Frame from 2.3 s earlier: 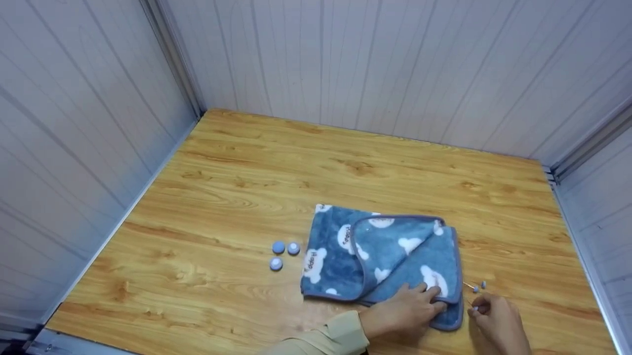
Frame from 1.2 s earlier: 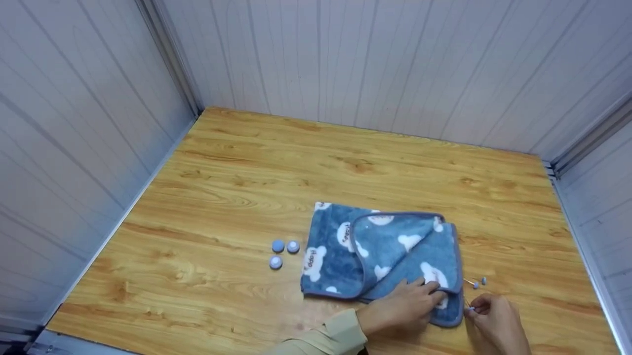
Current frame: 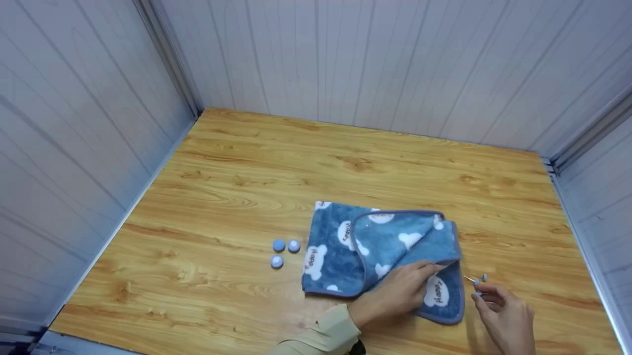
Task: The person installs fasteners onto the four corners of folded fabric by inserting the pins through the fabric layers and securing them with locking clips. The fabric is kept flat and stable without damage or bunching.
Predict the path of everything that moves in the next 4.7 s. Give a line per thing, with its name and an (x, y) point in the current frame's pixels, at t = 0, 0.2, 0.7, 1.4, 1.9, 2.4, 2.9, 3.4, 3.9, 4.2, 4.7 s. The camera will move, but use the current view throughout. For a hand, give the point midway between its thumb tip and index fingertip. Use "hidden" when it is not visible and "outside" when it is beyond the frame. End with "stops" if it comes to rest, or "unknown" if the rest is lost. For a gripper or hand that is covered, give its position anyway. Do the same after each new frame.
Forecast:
fastener pin with blue head: (478, 294) (472, 290) (453, 277) (440, 263) (433, 259) hidden hidden hidden hidden hidden hidden
left hand: (432, 273) (431, 266) (423, 256) (423, 254) (425, 256) (428, 260) (428, 274) (416, 279) (392, 266) (377, 254) (345, 244)
right hand: (471, 289) (465, 286) (448, 272) (434, 259) (431, 257) (434, 251) (433, 257) (434, 259) stops

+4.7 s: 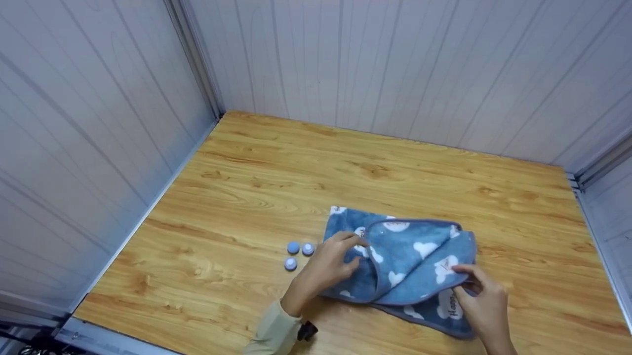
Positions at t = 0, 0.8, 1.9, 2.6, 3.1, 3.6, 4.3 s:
round pale blue locking cap: (307, 249) hidden (314, 249) (318, 248) (321, 246) (335, 244) (366, 248)
left hand: (360, 250) (322, 245) (309, 250) (316, 247) (322, 247) (337, 243) (367, 247)

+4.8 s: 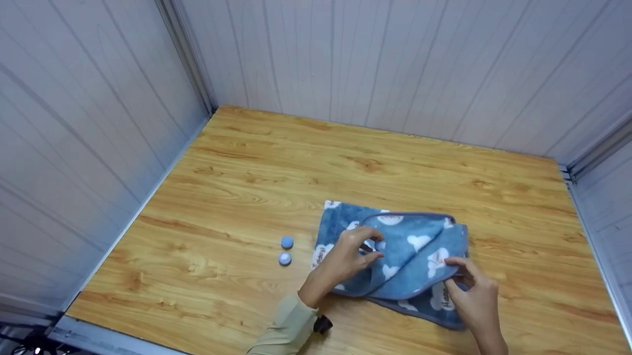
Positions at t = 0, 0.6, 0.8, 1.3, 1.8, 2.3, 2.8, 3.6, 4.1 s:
round pale blue locking cap: hidden (396, 251) (401, 252) (410, 255) (419, 258) (422, 260) (428, 266) hidden hidden

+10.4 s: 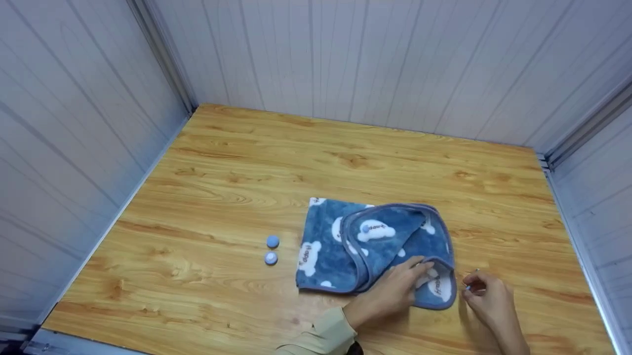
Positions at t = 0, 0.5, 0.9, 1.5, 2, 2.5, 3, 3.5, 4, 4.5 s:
fastener pin with blue head: (467, 288) (462, 285) (457, 280) (446, 272) (434, 267) (431, 263) hidden hidden hidden hidden
left hand: (425, 271) (424, 263) (420, 256) (418, 254) (418, 254) (419, 254) (422, 257) (425, 267) (419, 273) (395, 266)
right hand: (462, 286) (458, 282) (453, 278) (438, 267) (431, 264) (428, 261) (424, 248) (425, 251) (425, 255) (429, 258)

